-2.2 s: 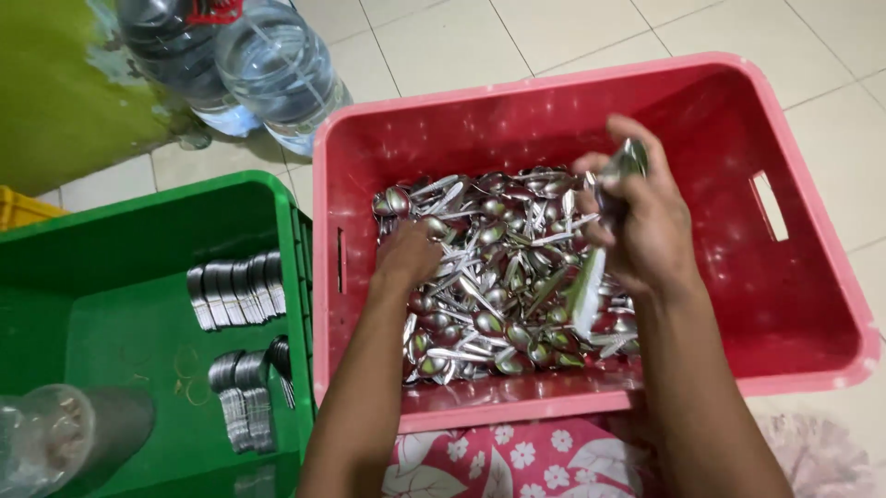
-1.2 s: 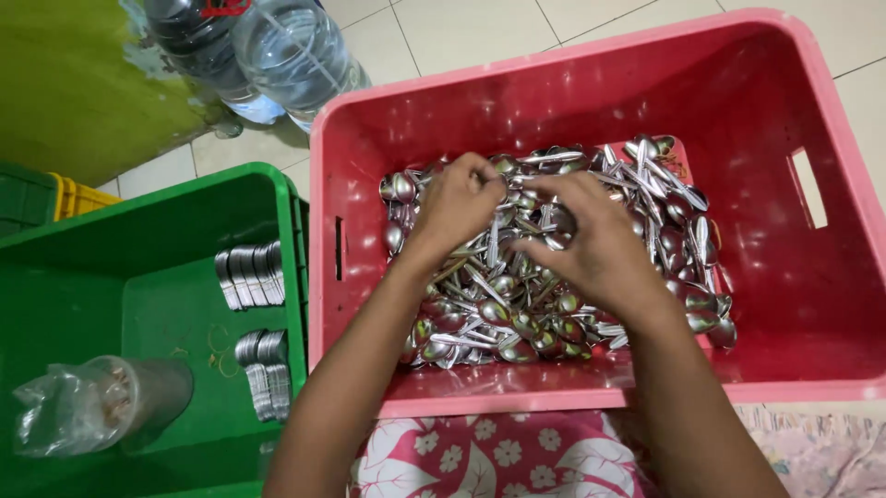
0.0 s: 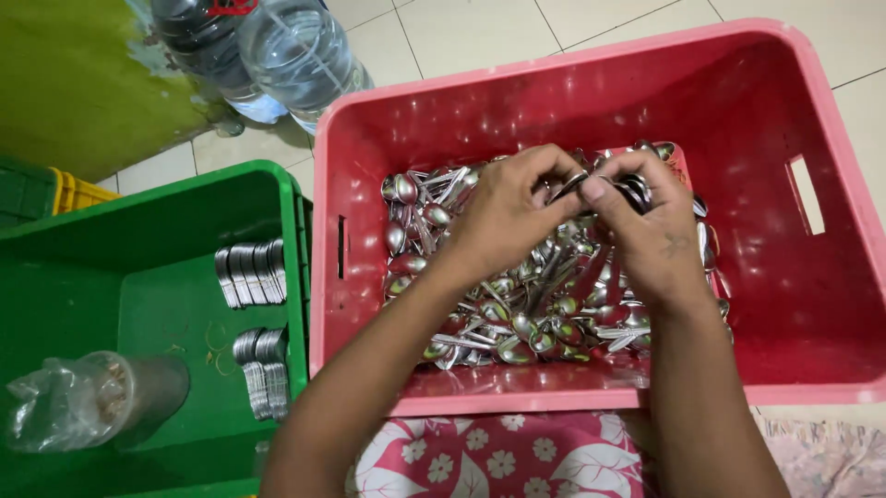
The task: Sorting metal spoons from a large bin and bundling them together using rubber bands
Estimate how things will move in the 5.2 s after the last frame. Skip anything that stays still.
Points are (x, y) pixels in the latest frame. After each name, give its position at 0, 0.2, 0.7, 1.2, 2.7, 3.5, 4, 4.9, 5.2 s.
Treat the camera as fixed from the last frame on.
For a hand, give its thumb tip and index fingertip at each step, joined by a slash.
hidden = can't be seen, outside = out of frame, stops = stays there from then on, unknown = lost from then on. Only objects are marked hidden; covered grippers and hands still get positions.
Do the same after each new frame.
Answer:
bunch of metal spoons: (598, 219) (611, 219) (647, 252) (664, 241) (659, 254) (687, 249) (665, 244) (692, 239) (581, 244)
left hand: (583, 198)/(577, 190) (579, 193)/(571, 196) (692, 141)/(680, 125) (518, 199)/(525, 185) (514, 310)/(502, 319) (530, 245)/(509, 238) (557, 218)/(552, 210) (562, 233)/(556, 238) (552, 205)/(579, 165)
right hand: (593, 190)/(601, 185) (666, 159)/(675, 163) (728, 159)/(670, 149) (684, 176)/(705, 149) (660, 174)/(663, 164) (813, 161)/(781, 144) (735, 154)/(732, 146) (708, 178)/(743, 133) (548, 266)/(566, 204)

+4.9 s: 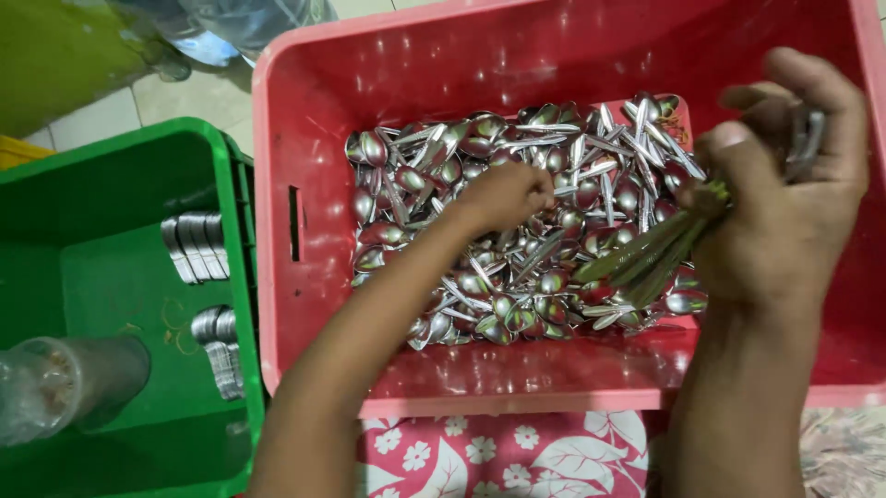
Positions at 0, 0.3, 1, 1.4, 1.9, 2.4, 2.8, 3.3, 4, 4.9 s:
bunch of metal spoons: (699, 214) (565, 224) (658, 227) (627, 231) (655, 230) (601, 249) (623, 236) (673, 210) (646, 228) (676, 212)
left hand: (548, 198)/(540, 204) (532, 175)/(566, 122) (489, 163)/(486, 168) (557, 160)/(577, 157) (475, 188)/(469, 197) (481, 154)/(496, 146) (416, 140)/(416, 136) (593, 315)/(614, 283) (385, 163)/(380, 172) (520, 187)/(524, 200)
right hand: (725, 138)/(776, 78) (526, 250)/(547, 175) (634, 155)/(676, 136) (638, 169)/(660, 156) (669, 147)/(702, 123) (584, 205)/(587, 171) (618, 168)/(625, 150) (708, 140)/(722, 117) (706, 139)/(736, 108) (744, 128)/(789, 98)

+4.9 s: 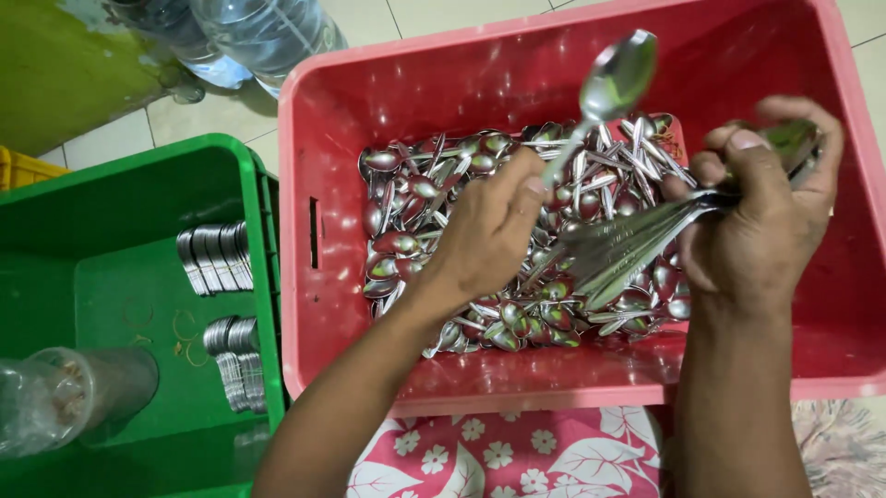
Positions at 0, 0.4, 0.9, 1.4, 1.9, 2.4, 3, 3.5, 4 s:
bunch of metal spoons: (685, 210) (684, 203) (688, 225) (693, 224) (633, 210) (631, 243) (627, 234) (708, 219) (629, 205)
metal spoon: (588, 118) (670, 190) hidden hidden hidden hidden hidden hidden hidden
left hand: (542, 185)/(545, 198) (616, 258)/(602, 258) (594, 226)/(592, 249) (499, 228)/(505, 208) (556, 177)/(561, 169) (450, 212)/(457, 202) (555, 196)/(558, 194) (469, 206)/(474, 194) (436, 197)/(439, 185)
right hand: (746, 133)/(785, 107) (726, 135)/(754, 130) (780, 157)/(779, 118) (808, 139)/(812, 121) (580, 216)/(616, 173) (636, 203)/(645, 153) (700, 140)/(689, 131) (797, 172)/(793, 141) (570, 203)/(609, 167)

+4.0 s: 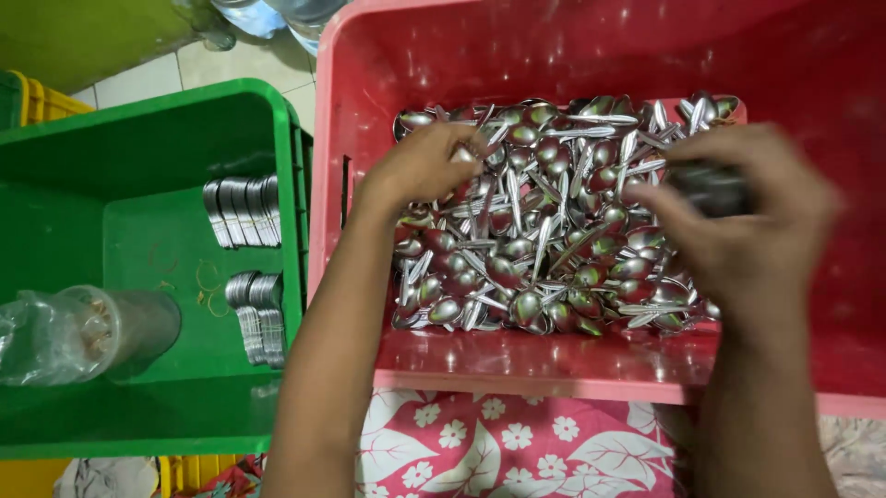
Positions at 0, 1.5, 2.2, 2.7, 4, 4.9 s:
bunch of metal spoons: (706, 194) (686, 201) (711, 215) (698, 210) (738, 221) (771, 206)
metal spoon: hidden hidden (535, 145) (646, 193) hidden hidden
left hand: (478, 169)/(481, 157) (583, 232)/(596, 228) (475, 126)/(468, 123) (579, 197)/(557, 191) (555, 190)/(553, 191) (459, 264)/(452, 237)
right hand: (635, 187)/(690, 149) (669, 175)/(707, 117) (752, 138)/(801, 93) (738, 142)/(796, 102) (874, 180)/(883, 101) (869, 137)/outside

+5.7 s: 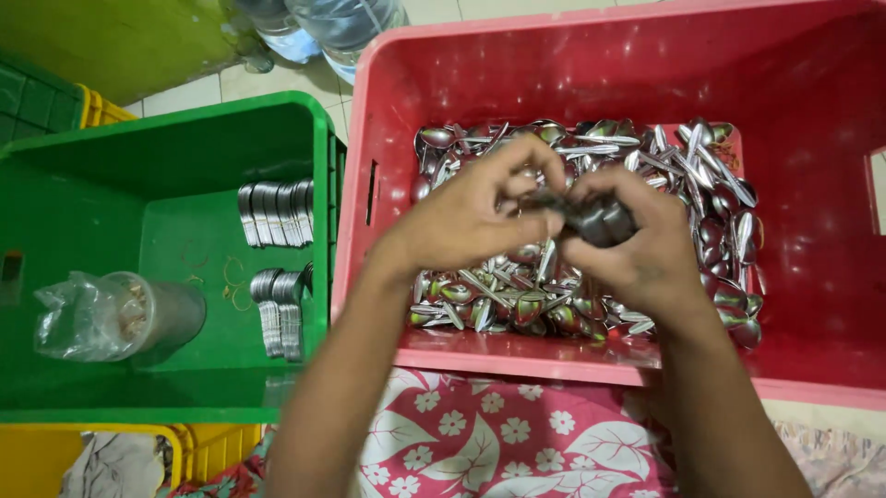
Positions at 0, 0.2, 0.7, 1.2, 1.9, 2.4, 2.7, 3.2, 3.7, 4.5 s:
bunch of metal spoons: (592, 224) (582, 240) (620, 233) (625, 227) (635, 233) (649, 233) (716, 223) (608, 216) (631, 207) (578, 216)
left hand: (551, 230)/(553, 180) (580, 203)/(601, 161) (473, 169)/(493, 169) (554, 223)/(572, 223) (508, 208)/(520, 260) (551, 217)/(564, 216) (521, 247)/(528, 223) (538, 185)/(553, 148) (522, 214)/(510, 196) (526, 172)/(548, 146)
right hand: (566, 249)/(573, 205) (573, 245)/(572, 200) (602, 193)/(621, 164) (631, 192)/(652, 160) (672, 189)/(694, 154) (693, 182)/(721, 149) (829, 146)/(823, 139) (579, 223)/(599, 181) (604, 219)/(605, 177) (536, 236)/(558, 192)

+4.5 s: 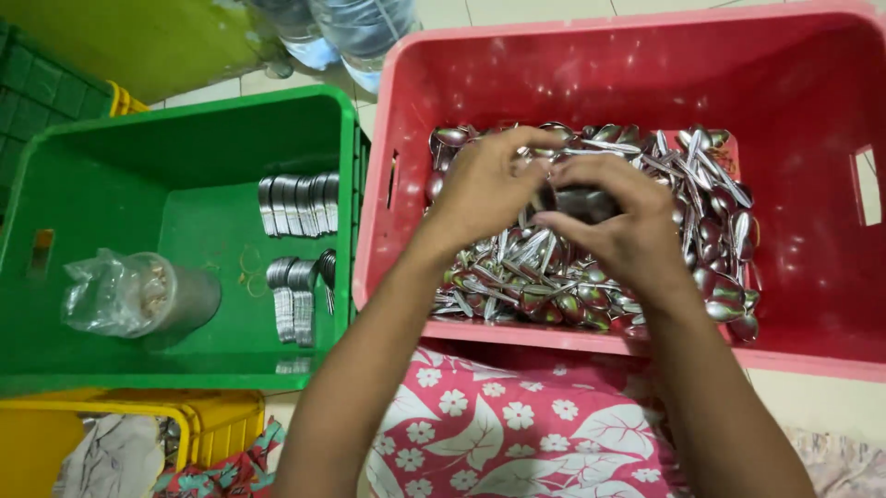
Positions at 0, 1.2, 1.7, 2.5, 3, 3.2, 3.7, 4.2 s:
bunch of metal spoons: (579, 205) (584, 209) (586, 221) (556, 234) (622, 244) (607, 252) (588, 241) (559, 206)
yellow rubber band: (257, 285) (257, 285) (257, 285) hidden hidden hidden hidden (276, 185)
left hand: (532, 164)/(553, 142) (555, 268)/(544, 242) (560, 273)/(550, 301) (256, 209)/(271, 206) (252, 295)/(247, 288) (252, 288)/(251, 286) (256, 296)/(246, 292) (282, 199)/(286, 189)
right hand: (539, 222)/(561, 181) (587, 157)/(620, 136) (586, 193)/(612, 142) (565, 270)/(566, 230) (622, 286)/(619, 252) (605, 293)/(600, 256) (564, 276)/(577, 271) (531, 229)/(538, 247)

